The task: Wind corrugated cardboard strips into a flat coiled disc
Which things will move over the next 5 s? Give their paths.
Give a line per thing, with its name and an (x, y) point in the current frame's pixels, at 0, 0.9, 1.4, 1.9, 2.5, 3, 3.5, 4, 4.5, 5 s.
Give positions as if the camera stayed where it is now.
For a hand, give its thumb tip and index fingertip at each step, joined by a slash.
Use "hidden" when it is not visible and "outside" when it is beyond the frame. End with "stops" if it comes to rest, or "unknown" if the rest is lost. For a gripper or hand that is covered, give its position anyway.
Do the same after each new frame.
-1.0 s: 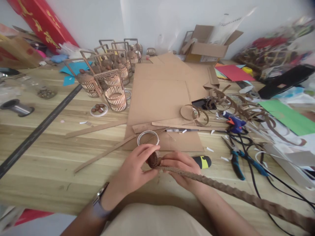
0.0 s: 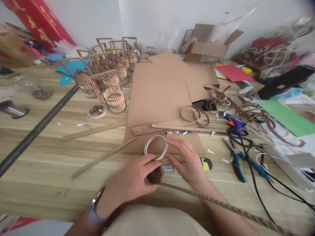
coiled corrugated cardboard strip: (155, 174) (155, 172) (158, 174) (154, 166) (155, 167) (156, 169) (157, 171) stops
white tape roll: (156, 147) (154, 146) (157, 148) (154, 149) (155, 149) (154, 150) (154, 152) (153, 157) stops
small white tape piece: hidden hidden hidden (169, 156) (168, 162) (165, 164) (164, 164) (163, 167) (164, 169) (166, 170)
left hand: (155, 183)/(163, 166) (153, 177)/(162, 164) (156, 181)/(165, 165) (154, 172)/(161, 155) (158, 171)/(161, 161) (160, 173)/(163, 165) (158, 173)/(164, 167) (158, 177)/(164, 173) (158, 179)/(166, 175) (161, 179)/(167, 175)
right hand: (167, 152)/(164, 142) (168, 151)/(159, 151) (170, 150)/(167, 152) (174, 157)/(171, 156) (169, 163)/(169, 160) (165, 165)/(168, 162) (165, 168)/(165, 162) (163, 174)/(162, 165) (164, 176)/(160, 167) (165, 174)/(165, 168)

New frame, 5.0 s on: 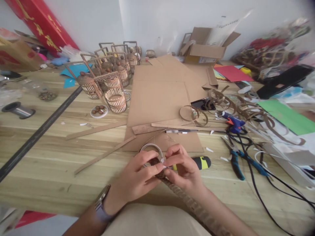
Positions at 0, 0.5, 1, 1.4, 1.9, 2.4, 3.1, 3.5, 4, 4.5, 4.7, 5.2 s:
coiled corrugated cardboard strip: (157, 167) (157, 167) (157, 166) (155, 162) stops
small white tape piece: (164, 165) (163, 163) (162, 162) (161, 159) hidden hidden hidden hidden hidden hidden hidden hidden
left hand: (159, 174)/(165, 169) (157, 171)/(160, 166) (159, 168)/(162, 159) (154, 164)/(161, 155) (152, 162)/(159, 154) (153, 164)/(161, 155) stops
right hand: (163, 169)/(162, 163) (161, 169)/(156, 157) (160, 164)/(167, 162) (164, 157)/(168, 161) (164, 160)/(164, 165) (164, 161)/(166, 167) (165, 160)/(164, 166) (165, 159)/(163, 165) (166, 157)/(162, 163) (164, 158)/(160, 159) (163, 157)/(161, 160) (165, 156)/(162, 160)

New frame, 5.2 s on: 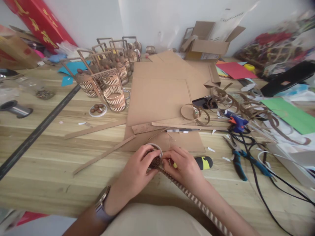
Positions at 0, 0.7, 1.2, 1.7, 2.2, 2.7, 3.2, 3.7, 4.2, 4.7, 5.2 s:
coiled corrugated cardboard strip: (155, 161) (156, 163) (155, 162) (151, 156) (155, 159) (160, 165) (158, 163) (154, 158) (153, 157) (157, 161) (157, 156)
small white tape piece: hidden (183, 136) (214, 132) (226, 173) stops
left hand: (152, 165)/(161, 153) (151, 167)/(162, 152) (150, 166)/(161, 152) (146, 163)/(152, 143) (150, 163)/(160, 149) (153, 166)/(167, 157) (151, 163)/(163, 151) (155, 162)/(154, 141) (149, 160)/(157, 148) (147, 165)/(164, 152) (156, 163)/(156, 140)
right hand: (166, 157)/(163, 161) (189, 138)/(188, 141) (220, 131)/(216, 131) (174, 160)/(173, 155) (171, 170)/(171, 168) (168, 162)/(169, 165) (162, 160)/(167, 163) (159, 158)/(165, 168) (159, 159)/(164, 168) (162, 157)/(171, 169) (163, 153)/(169, 164)

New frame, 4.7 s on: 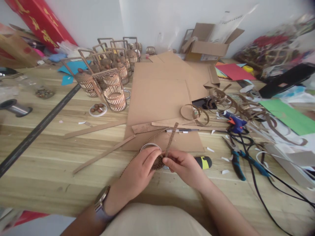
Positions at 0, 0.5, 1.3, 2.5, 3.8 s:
left hand: (147, 164)/(164, 152) (156, 163)/(156, 140) (154, 171)/(166, 154) (153, 157)/(158, 154) (155, 159)/(160, 155)

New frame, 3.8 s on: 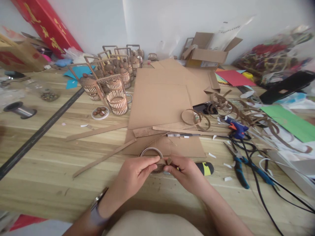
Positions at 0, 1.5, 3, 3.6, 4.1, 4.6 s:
coiled corrugated cardboard strip: (158, 166) (159, 173) (139, 185) (145, 185) (151, 173) (153, 174)
white tape roll: (152, 158) (152, 158) (163, 165) (161, 161) (154, 146) (154, 147)
left hand: (155, 164)/(160, 159) (163, 184)/(169, 165) (141, 214)/(156, 179) (149, 222)/(161, 180) (156, 187)/(161, 163) (154, 186)/(160, 163)
right hand: (162, 164)/(172, 175) (158, 187)/(166, 180) (176, 161)/(171, 164) (173, 158)/(170, 157) (180, 153)/(175, 150) (172, 153)/(167, 147)

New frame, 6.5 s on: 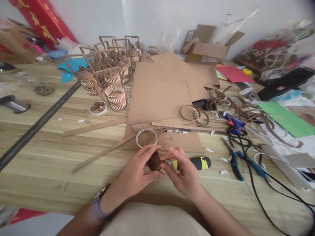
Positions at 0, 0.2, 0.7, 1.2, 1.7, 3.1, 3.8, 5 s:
coiled corrugated cardboard strip: (155, 161) (157, 161) (157, 162) (158, 164) (159, 163) (161, 171) (156, 161) (155, 156)
small white tape piece: hidden (167, 165) (167, 160) (166, 161) (165, 158) (168, 169) (161, 158) (159, 155)
left hand: (164, 172)/(163, 148) (165, 172)/(163, 149) (168, 178)/(167, 151) (169, 180)/(168, 152) (169, 178)/(167, 151) (170, 183)/(170, 163) (157, 166)/(163, 152) (154, 160)/(159, 150)
right hand: (164, 162)/(167, 148) (169, 163)/(166, 152) (172, 158)/(166, 159) (167, 161)/(166, 159) (164, 162)/(164, 157) (168, 167)/(162, 139) (168, 153)/(167, 153) (163, 156)/(157, 159)

